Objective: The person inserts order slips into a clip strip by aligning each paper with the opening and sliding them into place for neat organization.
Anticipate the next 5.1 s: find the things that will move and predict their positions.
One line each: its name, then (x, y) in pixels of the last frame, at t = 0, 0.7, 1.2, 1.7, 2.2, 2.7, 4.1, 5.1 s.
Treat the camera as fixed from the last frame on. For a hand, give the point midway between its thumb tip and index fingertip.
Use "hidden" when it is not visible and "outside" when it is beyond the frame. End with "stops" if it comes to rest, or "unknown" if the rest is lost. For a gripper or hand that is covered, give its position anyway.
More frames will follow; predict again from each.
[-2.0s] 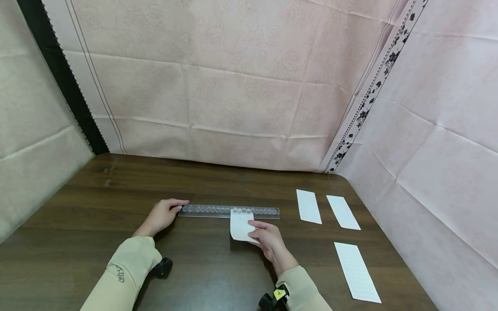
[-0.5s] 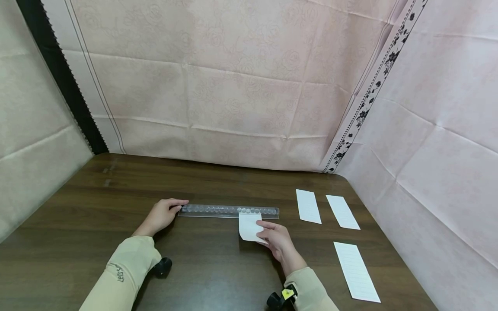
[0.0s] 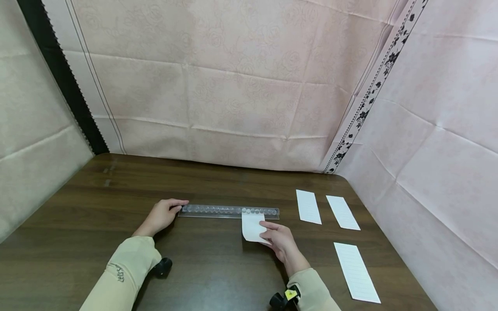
white paper order slip: (254, 227) (256, 228) (260, 228) (262, 229) (263, 229) (265, 228) (266, 228) (270, 229)
right hand: (257, 230) (260, 230) (263, 230) (265, 230) (267, 230) (268, 231) (269, 231) (273, 230)

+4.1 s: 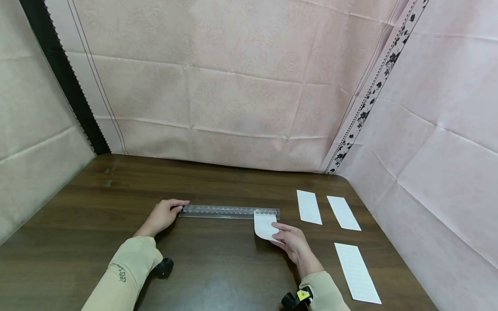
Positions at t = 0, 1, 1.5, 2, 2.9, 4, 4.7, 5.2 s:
right hand: (269, 231) (273, 230) (276, 229) (284, 226) (301, 223) (314, 217) (312, 214) (309, 219)

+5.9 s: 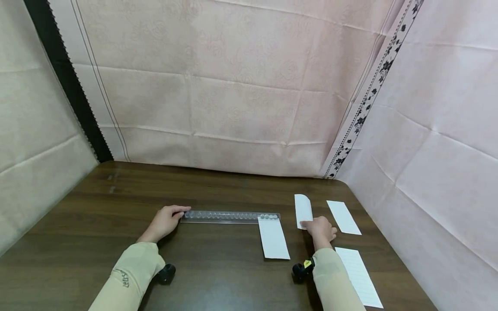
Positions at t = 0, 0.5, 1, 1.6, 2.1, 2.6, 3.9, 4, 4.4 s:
white paper order slip: (303, 212) (304, 212) (306, 211) (307, 212) (301, 208) (297, 209) (282, 210) (281, 210) (274, 211)
right hand: (306, 224) (307, 223) (308, 222) (306, 224) (299, 221) (295, 221) (282, 221) (281, 221) (275, 222)

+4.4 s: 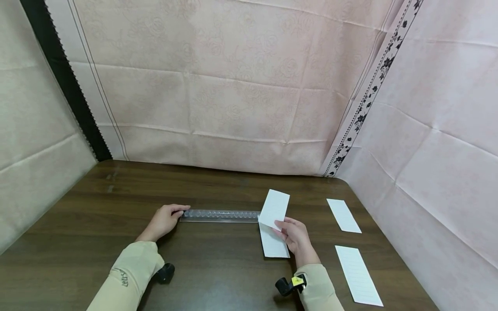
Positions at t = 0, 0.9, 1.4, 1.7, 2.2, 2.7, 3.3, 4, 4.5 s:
white paper order slip: (274, 210) (262, 210) (254, 213) (252, 213) (247, 215) (243, 216) (238, 218) (232, 221) (227, 223)
right hand: (275, 221) (263, 222) (257, 224) (254, 224) (249, 225) (246, 228) (240, 230) (235, 232) (231, 234)

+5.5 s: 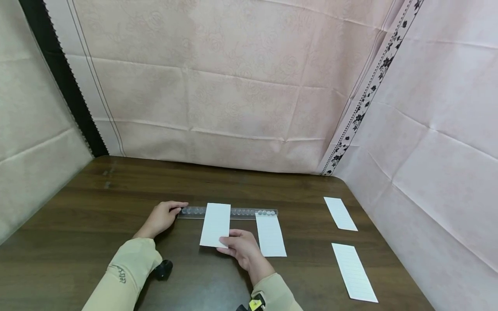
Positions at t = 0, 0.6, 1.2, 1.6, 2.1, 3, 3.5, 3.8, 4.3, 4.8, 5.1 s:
white paper order slip: (216, 225) (209, 228) (203, 229) (199, 231) (193, 233) (185, 233) (184, 231) (185, 230) stops
right hand: (219, 236) (212, 238) (206, 241) (202, 242) (197, 244) (188, 243) (187, 241) (189, 240) stops

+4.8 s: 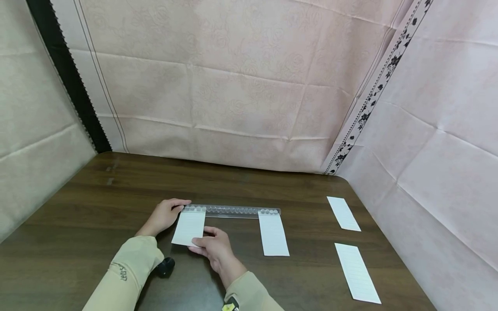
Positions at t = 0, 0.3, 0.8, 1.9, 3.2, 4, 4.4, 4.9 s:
white paper order slip: (190, 227) (190, 226) (192, 226) (197, 226) (204, 226) (207, 226) (208, 226) (212, 226)
right hand: (195, 234) (192, 235) (194, 235) (199, 236) (206, 236) (210, 236) (211, 236) (214, 236)

